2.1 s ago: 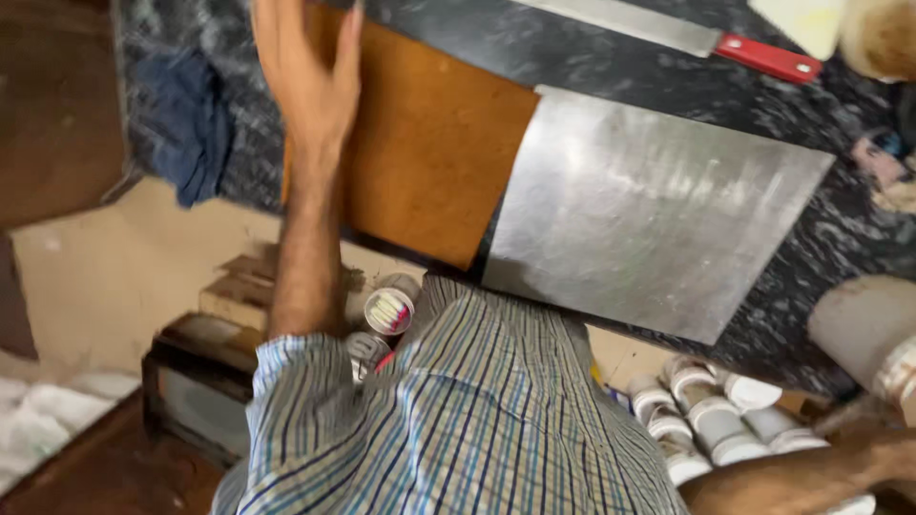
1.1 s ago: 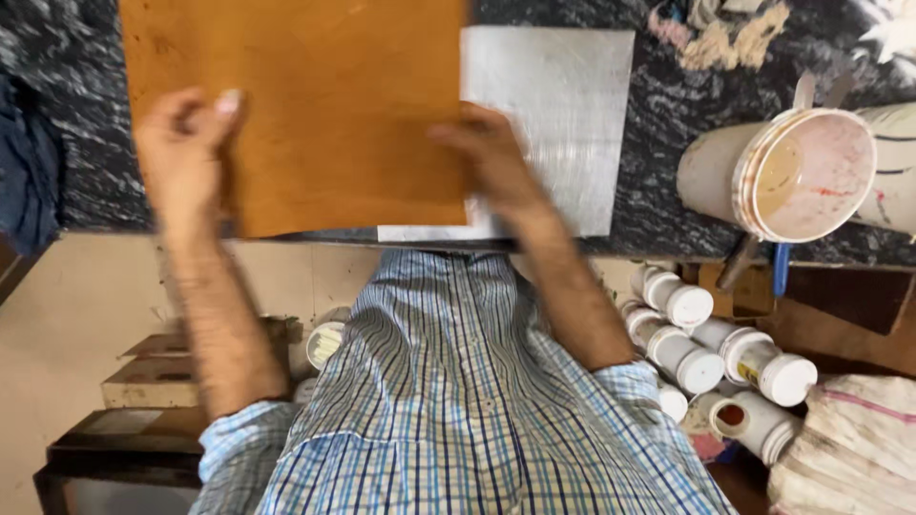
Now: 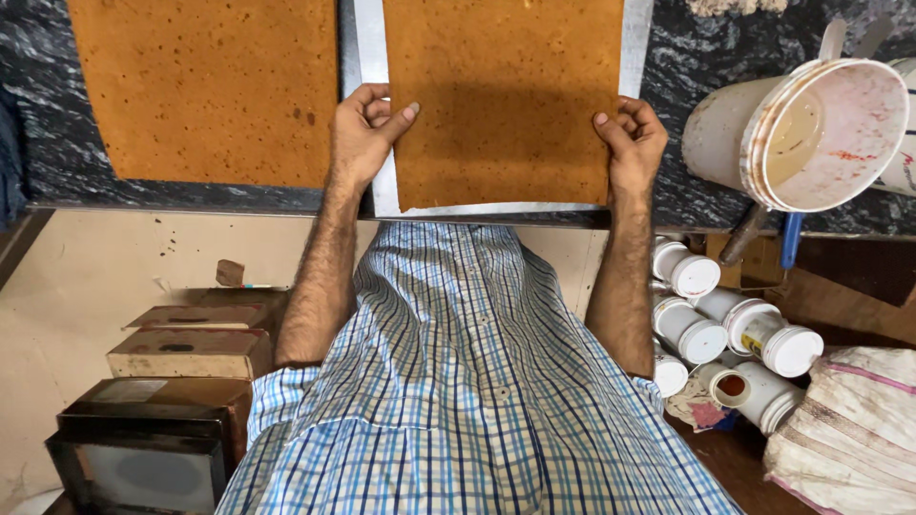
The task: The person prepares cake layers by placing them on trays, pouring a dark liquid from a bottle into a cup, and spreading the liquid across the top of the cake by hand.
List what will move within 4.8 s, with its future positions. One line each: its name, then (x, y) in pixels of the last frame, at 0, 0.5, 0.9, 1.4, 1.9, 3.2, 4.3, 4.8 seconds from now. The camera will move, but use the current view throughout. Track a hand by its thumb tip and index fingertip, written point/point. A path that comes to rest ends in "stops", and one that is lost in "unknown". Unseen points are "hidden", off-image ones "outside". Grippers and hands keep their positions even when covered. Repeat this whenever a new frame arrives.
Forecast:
thin rectangular sponge cake layer: (504, 89) (495, 97) (492, 102) (488, 105) (497, 113) (498, 92) (479, 66) (479, 66)
left hand: (411, 110)/(399, 93) (409, 121)/(373, 90) (443, 151)/(379, 88) (450, 162)/(381, 81) (433, 146)/(376, 88) (414, 129)/(365, 68) outside unknown
right hand: (600, 117)/(613, 105) (596, 133)/(617, 120) (596, 149)/(622, 132) (582, 166)/(601, 141) (582, 203)/(592, 167) (605, 101)/(612, 67) (464, 74)/(505, 24) (462, 66)/(503, 18)

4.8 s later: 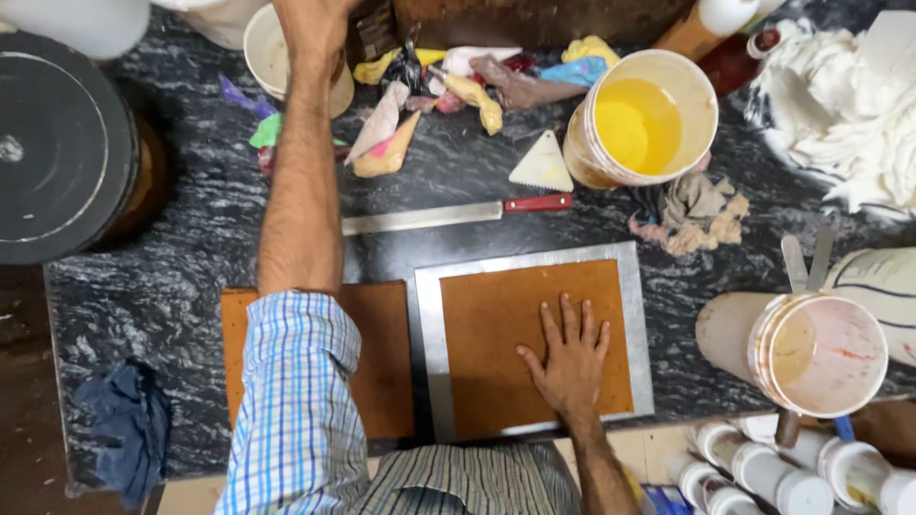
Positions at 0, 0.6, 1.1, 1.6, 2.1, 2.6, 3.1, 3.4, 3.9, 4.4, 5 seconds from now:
brown syrup bottle: hidden (549, 253) outside outside (722, 331) (673, 305) (755, 373) (764, 373) (762, 381) stops
white bottle cap: hidden (531, 194) outside outside (677, 414) stops
small clear plastic cup: (840, 427) (840, 427) (840, 427) (840, 427) (840, 427) (757, 396) (826, 415) (830, 419) (818, 415) stops
right hand: (520, 349)/(545, 306) (611, 371)/(625, 342) outside outside (752, 471)/(765, 466) (746, 374)/(764, 362) (798, 394)/(816, 386) (787, 406)/(806, 389) (774, 401)/(782, 379) stops

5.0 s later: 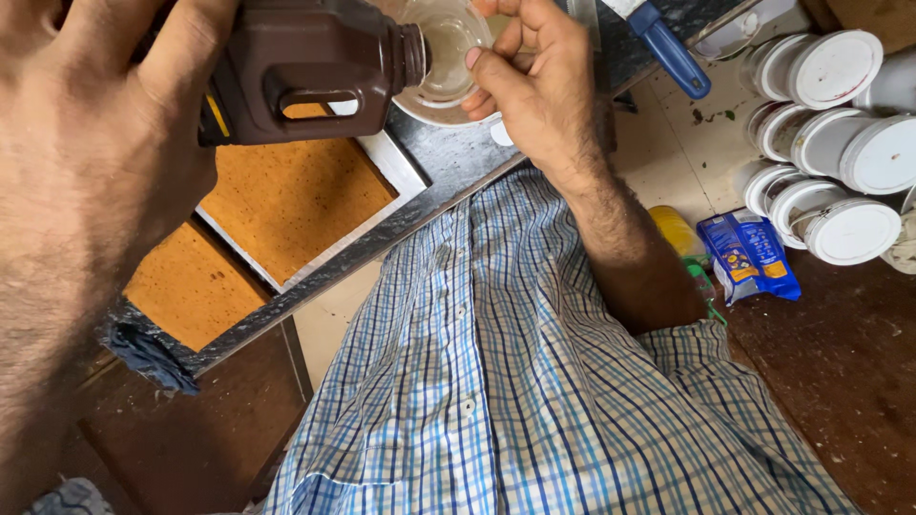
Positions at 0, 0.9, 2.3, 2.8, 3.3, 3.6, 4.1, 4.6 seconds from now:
brown syrup bottle: (243, 64) (241, 97) outside outside outside outside outside outside
white bottle cap: (502, 133) (502, 133) (502, 133) (502, 133) (502, 133) (502, 133) (502, 133) (430, 84)
small clear plastic cup: (444, 51) (445, 48) (483, 12) outside (491, 10) outside (478, 0) (495, 5)
left hand: (137, 99)/(197, 10) (243, 120)/(201, 36) (355, 29)/outside (355, 4)/outside outside outside (340, 80)/(261, 72) (525, 169)/(534, 147)
right hand: (474, 50)/(471, 11) (473, 53)/(471, 7) (478, 25)/outside outside (466, 26)/outside (436, 3)/outside (454, 6)/outside (473, 14)/outside

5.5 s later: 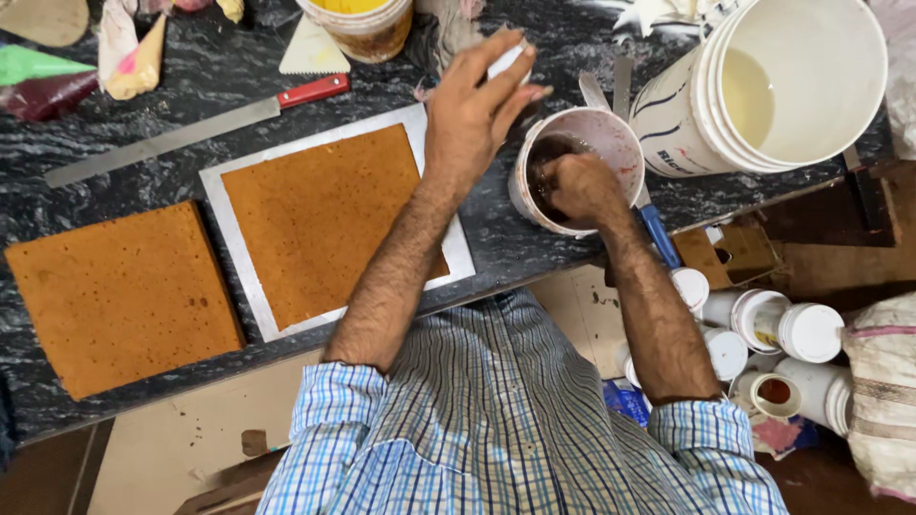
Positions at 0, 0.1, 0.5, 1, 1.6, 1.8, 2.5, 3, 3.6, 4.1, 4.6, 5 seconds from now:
brown syrup bottle: (479, 97) (480, 92) (488, 106) (481, 109) (483, 109) (485, 117) (486, 121) (493, 118) (470, 145) (163, 105) hidden hidden
white bottle cap: (504, 61) (506, 60) (506, 70) (500, 76) (480, 70) (482, 77) (514, 103) (525, 95) (470, 122) (34, 98) hidden hidden
left hand: (541, 91)/(532, 46) (540, 95)/(536, 51) (537, 96)/(536, 56) (529, 102)/(521, 63) (512, 93)/(502, 50) (515, 95)/(494, 49) (529, 109)/(513, 93) (533, 116)/(524, 86) (486, 178)/(408, 134) (154, 114)/(28, 124) (173, 87)/(101, 79) (247, 231)/(179, 215)
right hand: (562, 191)/(543, 176) (550, 178)/(538, 157) (552, 175)/(537, 155) (554, 168)/(537, 146) (543, 187)/(520, 168) (540, 170)/(527, 152) (559, 179)/(548, 159) (563, 194)/(547, 176) (524, 202)/(519, 178) (534, 205)/(520, 188) (562, 179)/(553, 171) (555, 168)/(541, 143)

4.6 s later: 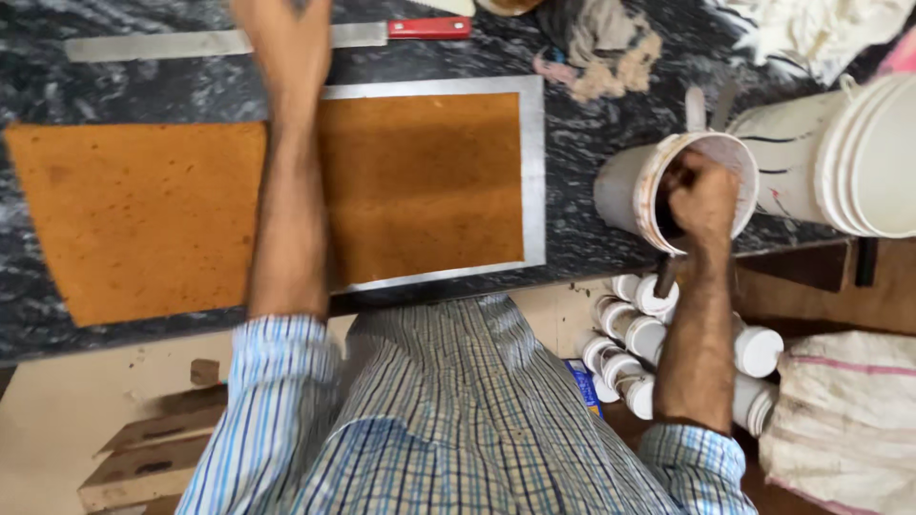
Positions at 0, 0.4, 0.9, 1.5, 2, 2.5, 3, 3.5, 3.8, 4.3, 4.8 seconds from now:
left hand: outside (362, 169)/(295, 135) (365, 176)/(296, 142) (367, 194)/(308, 149) (368, 189)/(311, 146) (371, 190)/(314, 148) stops
right hand: (676, 187)/(665, 176) (678, 175)/(671, 148) (667, 201)/(661, 172) (667, 177)/(667, 150) (662, 192)/(647, 161) (670, 159)/(671, 136) (661, 194)/(647, 164) (668, 163)/(670, 135) (669, 174)/(655, 141) (660, 195)/(663, 170) (671, 177)/(665, 142)

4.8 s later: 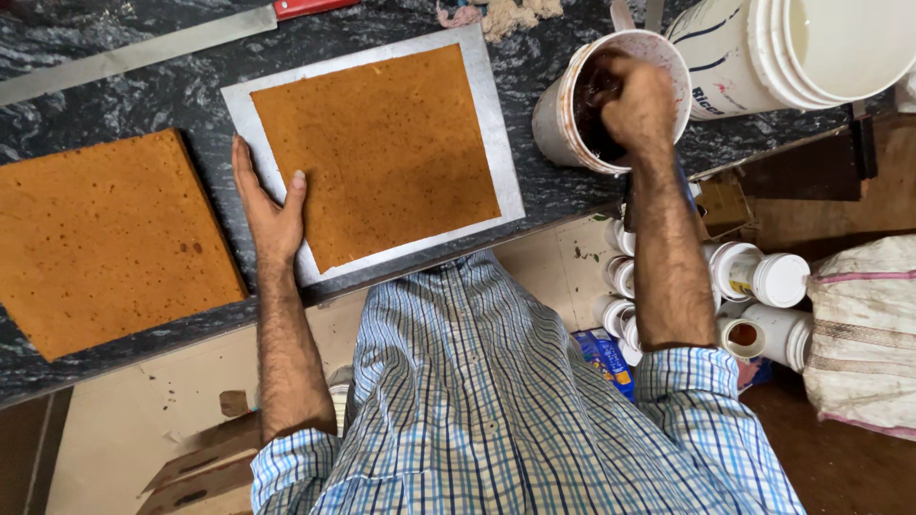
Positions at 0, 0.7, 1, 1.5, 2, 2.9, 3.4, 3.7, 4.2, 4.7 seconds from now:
right hand: (607, 108)/(595, 72) (608, 93)/(605, 62) (602, 94)/(594, 64) (601, 134)/(593, 109) (615, 98)/(610, 70) (603, 109)/(586, 81) (610, 128)/(613, 102) (616, 119)/(617, 90) (607, 107)/(590, 74) (605, 126)/(605, 100)

